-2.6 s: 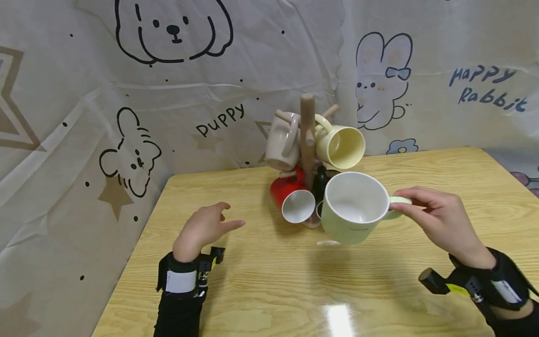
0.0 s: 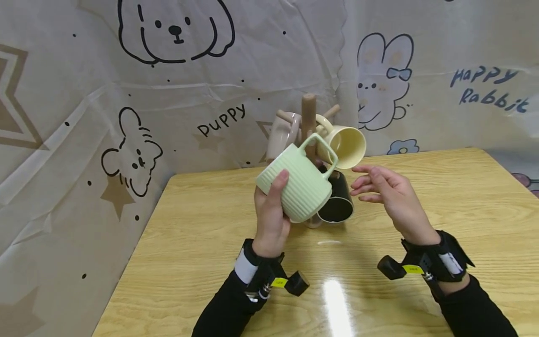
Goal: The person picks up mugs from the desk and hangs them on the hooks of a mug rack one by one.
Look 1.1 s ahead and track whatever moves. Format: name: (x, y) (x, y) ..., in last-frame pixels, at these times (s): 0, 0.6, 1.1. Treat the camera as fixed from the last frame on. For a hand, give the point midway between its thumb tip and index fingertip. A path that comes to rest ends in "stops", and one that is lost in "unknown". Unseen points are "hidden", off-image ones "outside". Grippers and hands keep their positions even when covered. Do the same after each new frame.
pale green ribbed mug: (296, 183) (296, 178) (302, 174)

